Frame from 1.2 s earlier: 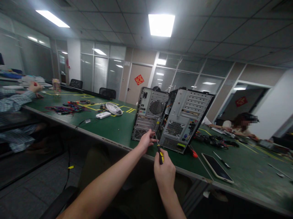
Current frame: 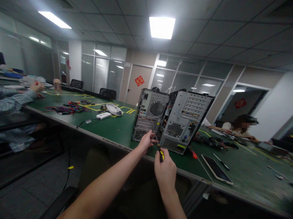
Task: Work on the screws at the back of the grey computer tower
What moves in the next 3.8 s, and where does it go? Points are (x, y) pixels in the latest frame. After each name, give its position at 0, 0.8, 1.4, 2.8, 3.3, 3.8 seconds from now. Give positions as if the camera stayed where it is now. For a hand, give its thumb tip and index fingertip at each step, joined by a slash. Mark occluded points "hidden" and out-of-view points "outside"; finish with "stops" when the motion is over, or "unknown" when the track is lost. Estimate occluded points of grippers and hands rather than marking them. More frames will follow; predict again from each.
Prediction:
left hand: (151, 131)/(156, 133) (151, 130)/(156, 133) (151, 131)/(156, 133) (160, 140)/(160, 139) stops

